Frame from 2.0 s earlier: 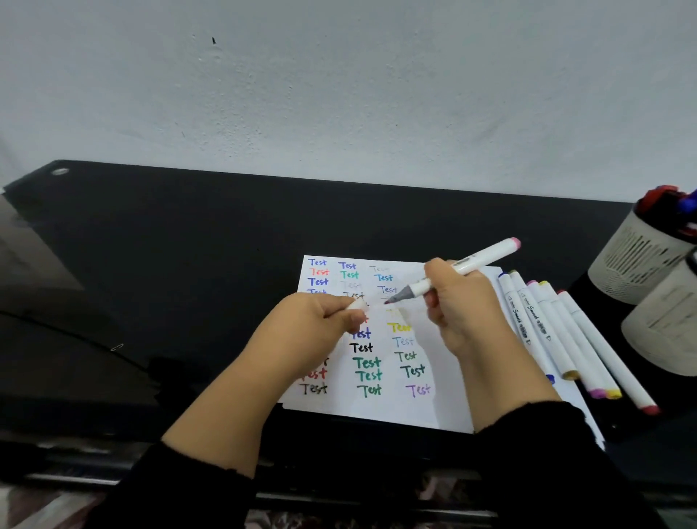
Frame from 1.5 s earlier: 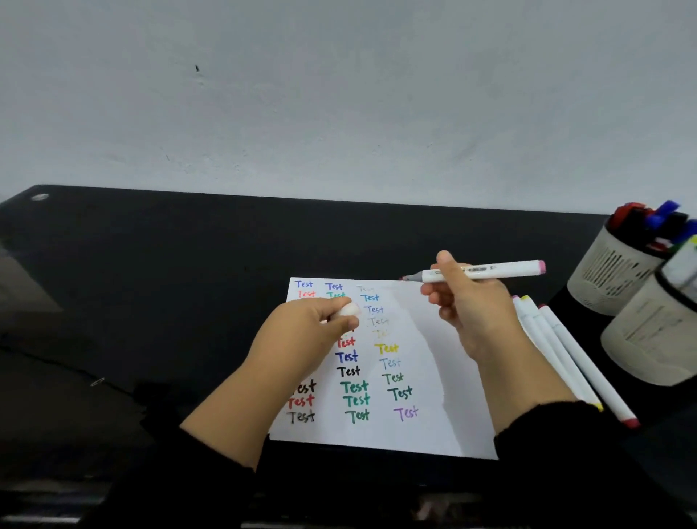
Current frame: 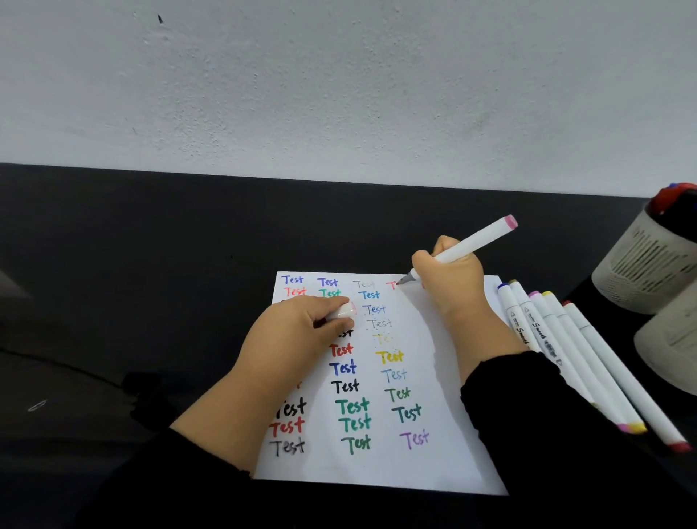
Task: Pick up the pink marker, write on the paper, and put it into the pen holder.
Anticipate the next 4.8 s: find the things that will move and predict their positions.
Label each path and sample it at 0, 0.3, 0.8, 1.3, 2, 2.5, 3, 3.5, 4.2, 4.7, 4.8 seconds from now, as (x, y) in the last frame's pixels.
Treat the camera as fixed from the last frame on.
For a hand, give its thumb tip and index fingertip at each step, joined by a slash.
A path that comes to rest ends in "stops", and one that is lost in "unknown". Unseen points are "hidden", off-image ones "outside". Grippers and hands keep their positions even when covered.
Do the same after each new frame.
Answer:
pink marker: (460, 250) (457, 251) (463, 249) (465, 249) (469, 270) (444, 302) (436, 298) (429, 296) (666, 315) outside outside
white marker cap: (342, 311) (342, 312) (341, 312) (342, 311) (348, 314) (357, 341) (359, 331) (349, 316) (547, 295) outside outside
left hand: (350, 313)/(347, 290) (350, 314)/(346, 289) (351, 313)/(348, 289) (352, 314)/(347, 288) (359, 317)/(355, 287) (373, 350)/(383, 340) (364, 332)/(369, 312) (355, 318)/(362, 298) (493, 345)/(479, 290) (508, 360)/(491, 311) (507, 360)/(489, 312)
right hand: (420, 256)/(437, 264) (420, 256)/(436, 265) (426, 257)/(442, 265) (428, 253)/(440, 262) (412, 268)/(432, 280) (394, 273)/(392, 315) (380, 289)/(409, 312) (377, 281)/(384, 300) (626, 295)/(617, 292) outside outside

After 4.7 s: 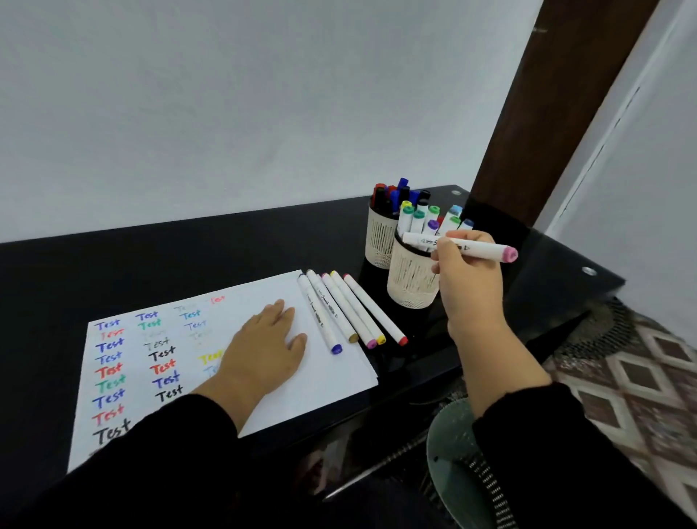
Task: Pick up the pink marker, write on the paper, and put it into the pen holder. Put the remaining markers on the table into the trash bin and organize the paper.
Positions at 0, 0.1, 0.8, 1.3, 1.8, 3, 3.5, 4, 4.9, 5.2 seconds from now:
pink marker: (460, 247) (461, 245) (436, 219) (427, 224) (428, 236) stops
bunch of white markers: (346, 310) (346, 310) (346, 310) (346, 310) (346, 310) (338, 308) (343, 301) (337, 292) (459, 349) (523, 389)
left hand: (302, 326)/(290, 296) (302, 326)/(289, 297) (302, 325)/(290, 295) (302, 326)/(290, 296) (302, 325)/(290, 295) (297, 324)/(281, 292) (298, 324)/(282, 293) (300, 329)/(281, 299) (442, 399)/(435, 382) (508, 444)/(496, 430)
right hand: (443, 241)/(446, 236) (445, 241)/(449, 236) (410, 234)/(429, 240) (413, 235)/(429, 249) (405, 236)/(436, 256) (322, 308)/(354, 286) (340, 311)/(336, 278) (354, 312)/(356, 305) (493, 383)/(486, 355) (570, 430)/(556, 404)

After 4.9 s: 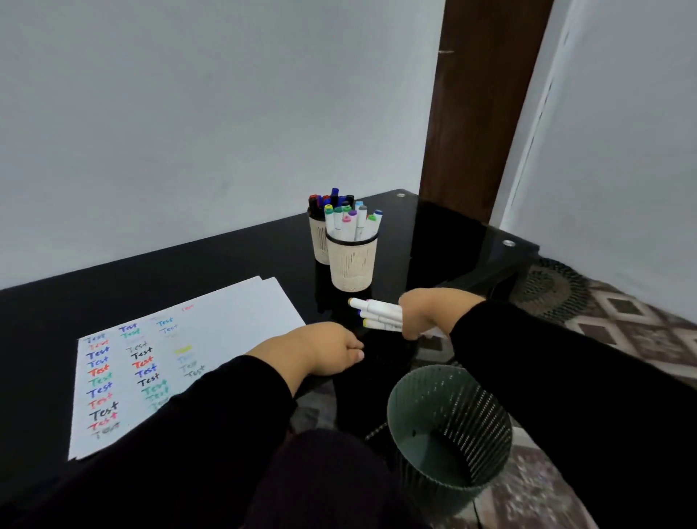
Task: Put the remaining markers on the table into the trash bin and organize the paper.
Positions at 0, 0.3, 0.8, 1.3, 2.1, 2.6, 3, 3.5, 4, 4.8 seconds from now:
bunch of white markers: (387, 315) (445, 341) (437, 422) (437, 462) (437, 462) (437, 462) (437, 462) (437, 462) hidden hidden
white paper sheets with test writing: (187, 354) (187, 354) (187, 354) (187, 354) (192, 339) (211, 345) (209, 346) (212, 345) (226, 321) (230, 307)
left hand: (363, 349)/(365, 341) (422, 378)/(421, 373) (426, 409)/(418, 413) (425, 402)/(421, 396) (275, 335)/(262, 306) (211, 377)/(186, 349) (185, 409)/(138, 368) (182, 407)/(147, 364) (191, 372)/(158, 339) (198, 353)/(165, 325)
right hand: (410, 335)/(409, 317) (476, 363)/(471, 348) (464, 437)/(459, 423) (456, 422)/(452, 408) (326, 354)/(321, 309) (276, 361)/(272, 325) (283, 369)/(276, 328) (289, 362)/(293, 315) (294, 333)/(302, 299) (293, 315)/(303, 284)

